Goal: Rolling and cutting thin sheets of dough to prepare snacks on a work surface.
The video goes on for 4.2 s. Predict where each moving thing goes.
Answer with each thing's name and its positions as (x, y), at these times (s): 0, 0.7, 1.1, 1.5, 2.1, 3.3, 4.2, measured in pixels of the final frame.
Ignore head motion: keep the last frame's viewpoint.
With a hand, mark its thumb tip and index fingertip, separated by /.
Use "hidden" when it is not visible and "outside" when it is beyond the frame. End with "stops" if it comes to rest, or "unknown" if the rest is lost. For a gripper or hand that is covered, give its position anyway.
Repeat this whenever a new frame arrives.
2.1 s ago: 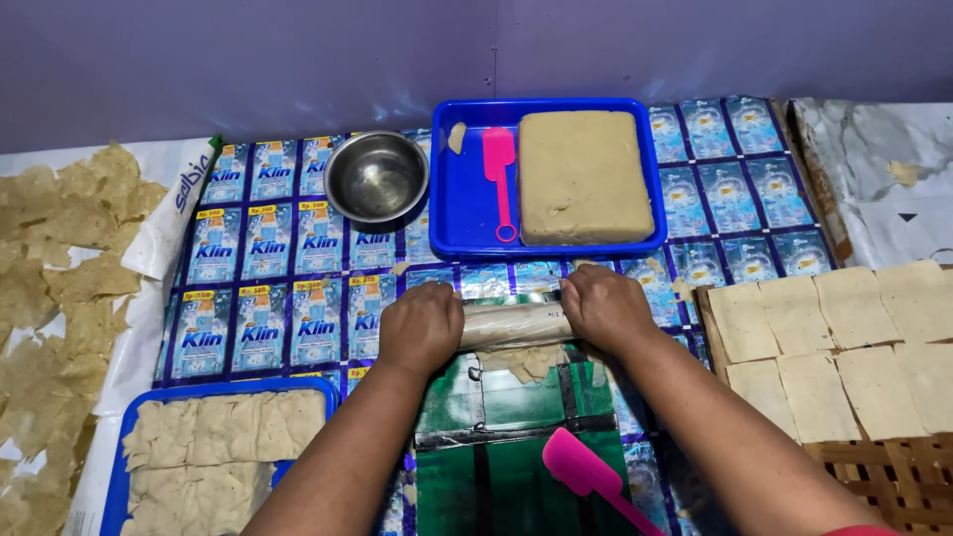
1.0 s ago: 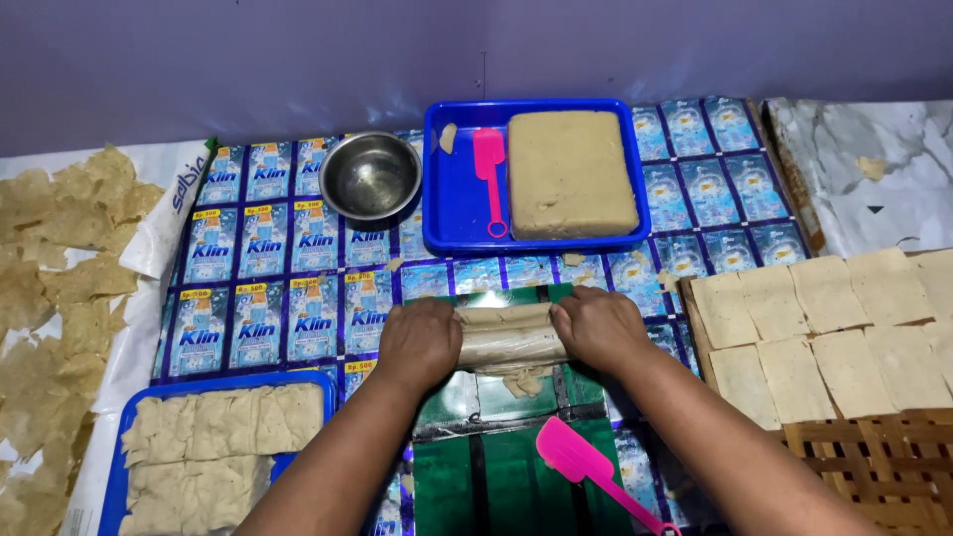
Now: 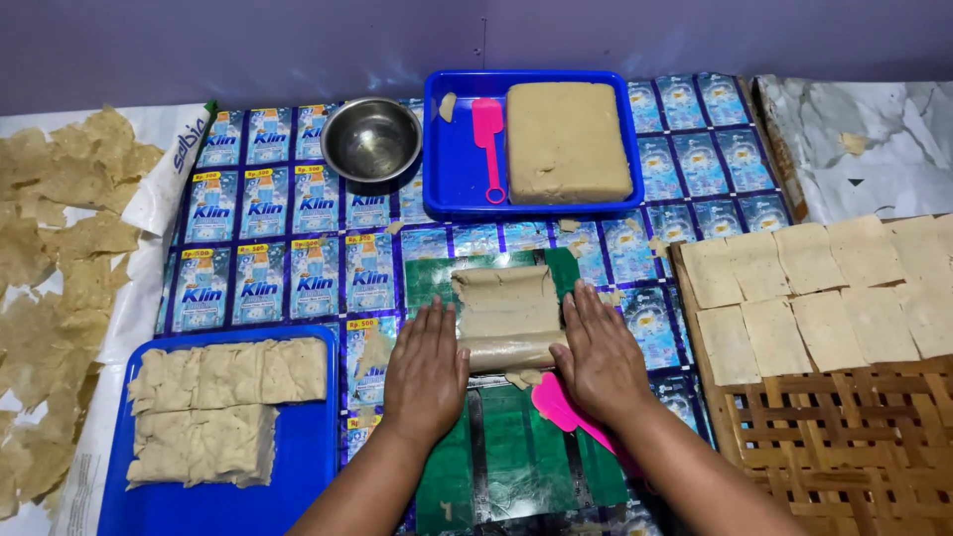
plastic-wrapped rolling pin: (512, 351) (508, 331) (509, 366) (507, 359) (502, 303) (501, 345) (499, 295)
rolled dough sheet: (508, 311) (506, 312) (507, 321) (504, 317) (507, 332) (497, 310) (504, 322)
left hand: (464, 349)/(451, 308) (457, 299)/(443, 264) (460, 372)/(446, 332) (462, 354)/(445, 317) (445, 250)/(426, 215) (462, 350)/(437, 317) (447, 251)/(425, 214)
right hand: (551, 345)/(565, 297) (545, 294)/(556, 259) (554, 364)/(569, 321) (545, 335)/(562, 295) (532, 238)/(542, 199) (532, 341)/(560, 295) (532, 244)/(541, 200)

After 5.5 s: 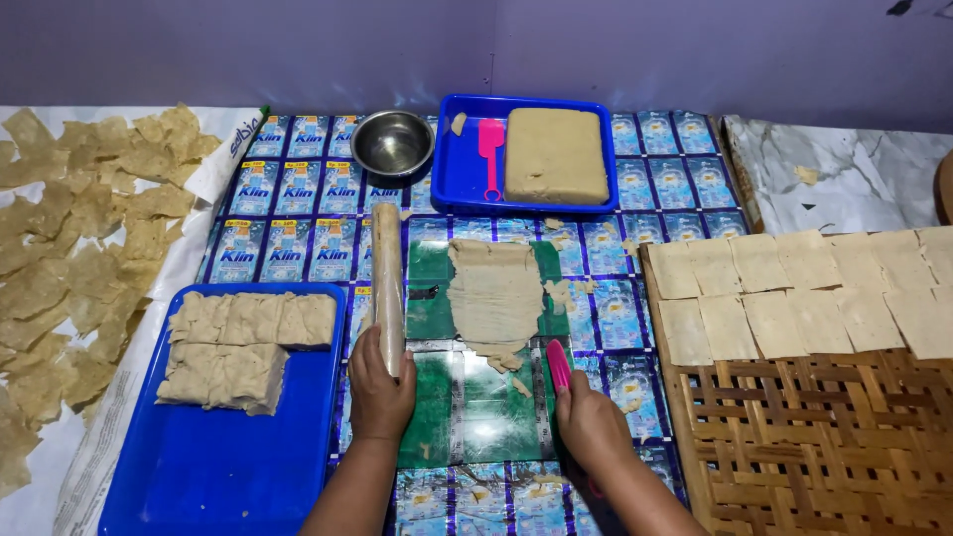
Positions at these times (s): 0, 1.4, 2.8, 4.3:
pink spatula: (564, 390) (531, 309) (538, 328) (468, 370)
left hand: (408, 357)/(375, 328) (410, 352)/(377, 324) (410, 353)/(380, 327) (409, 369)/(419, 347)
right hand: (565, 395)/(576, 389) (533, 310)/(543, 310) (541, 333)/(540, 335) (469, 373)/(479, 370)

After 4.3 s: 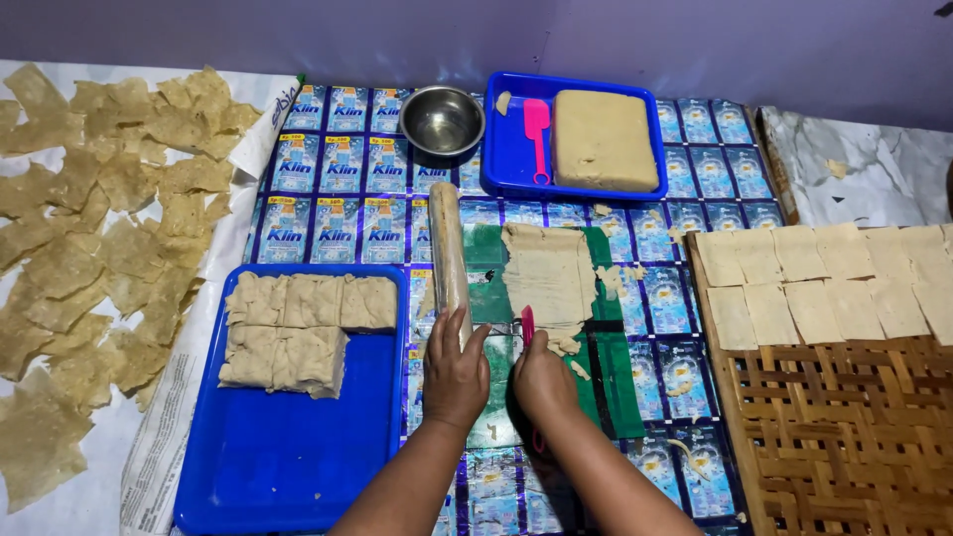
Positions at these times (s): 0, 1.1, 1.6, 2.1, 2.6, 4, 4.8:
pink spatula: (530, 350) (636, 306) (635, 294) (633, 273) (642, 291) (564, 273) (584, 379)
right hand: (527, 354)/(534, 351) (637, 320)/(632, 296) (629, 292)/(621, 280) (629, 271)/(622, 281) (635, 295)/(642, 291) (555, 278)/(563, 278) (577, 377)/(578, 394)

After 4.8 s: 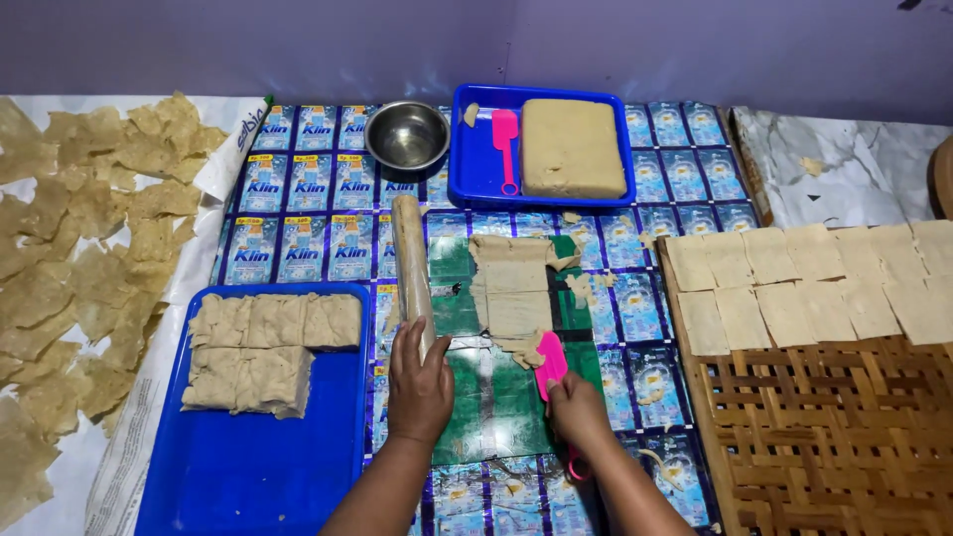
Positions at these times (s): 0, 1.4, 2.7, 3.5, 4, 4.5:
plastic-wrapped rolling pin: (412, 277) (412, 272) (429, 266) stops
pink spatula: (558, 387) (577, 347) (558, 340) stops
thin dough square: (520, 313) (520, 313) (495, 313) (552, 367) (779, 413) outside
left hand: (443, 365)/(447, 339) (458, 360)/(447, 327) (488, 303)/(490, 300) (541, 335)/(549, 328) (649, 394)/(642, 349) (607, 411)/(595, 357)
right hand: (553, 385)/(554, 402) (578, 352)/(566, 364) (563, 369)/(573, 334) (636, 354)/(590, 355) (912, 423)/(856, 404) outside

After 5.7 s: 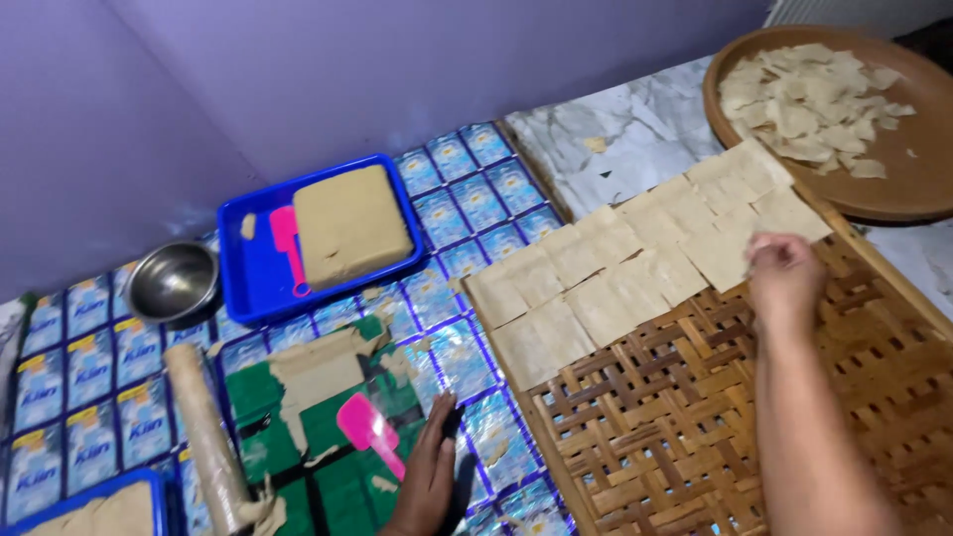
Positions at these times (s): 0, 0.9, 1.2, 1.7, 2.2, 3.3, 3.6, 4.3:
plastic-wrapped rolling pin: (207, 439) (194, 451) (202, 450) (198, 447) (189, 448) (165, 442) (185, 442) (289, 395)
pink spatula: (377, 438) (354, 499) outside (279, 509) (325, 408) (281, 391) (362, 399) (64, 530)
rolled dough sheet: (319, 372) (319, 372) (319, 372) (319, 372) (290, 384) (226, 408) (211, 428) (211, 428)
left hand: (453, 443)/(453, 401) outside outside/(201, 529) outside/(195, 531) outside/(178, 533) (274, 436)/(281, 404) (230, 478)/(142, 468) (254, 438)/(261, 390)
right hand: (761, 252)/(756, 243) (379, 502)/(371, 484) outside (339, 498)/(320, 478) (381, 396)/(379, 382) (381, 376)/(367, 369) (454, 397)/(445, 376) (307, 352)/(339, 345)

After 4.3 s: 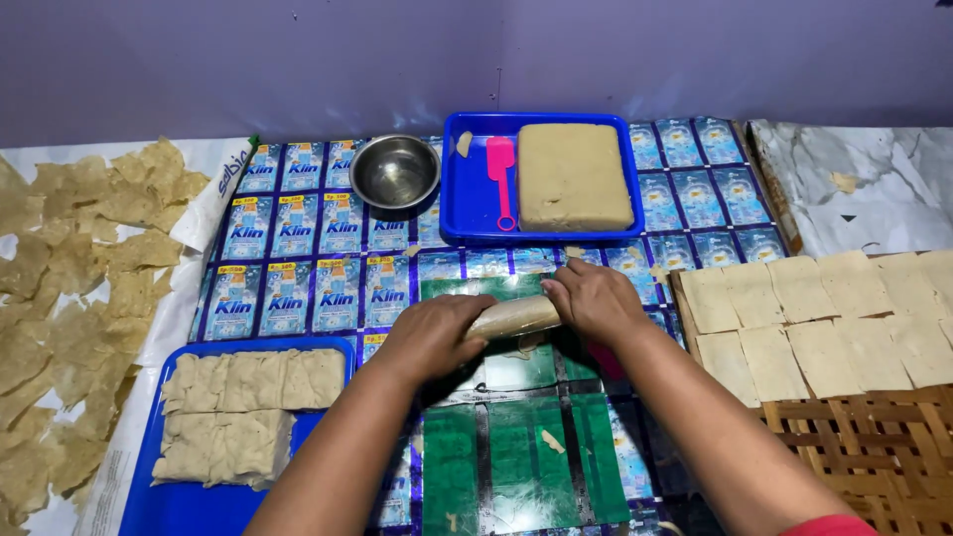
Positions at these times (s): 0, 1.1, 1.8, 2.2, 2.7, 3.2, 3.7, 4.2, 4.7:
plastic-wrapped rolling pin: (514, 317) (510, 325) (510, 335) (514, 359) (514, 349) (505, 352) (505, 364) stops
rolled dough sheet: (521, 337) (506, 298) (505, 303) (507, 319) (509, 323) (503, 329) (502, 340) (504, 347) (501, 348)
left hand: (480, 344)/(492, 302) (469, 293)/(460, 305) (461, 309)/(455, 278) (469, 349)/(461, 314) (474, 330)/(465, 298) (454, 331)/(450, 302) (454, 338)/(449, 305) (457, 347)/(445, 313) (458, 355)/(443, 319)
right hand: (544, 283)/(566, 288) (558, 291)/(565, 294) (549, 302)/(553, 263) (554, 337)/(561, 296) (550, 320)/(557, 284) (548, 321)/(562, 323) (552, 332)/(558, 311) (548, 333)/(557, 295) (544, 335)/(555, 299)

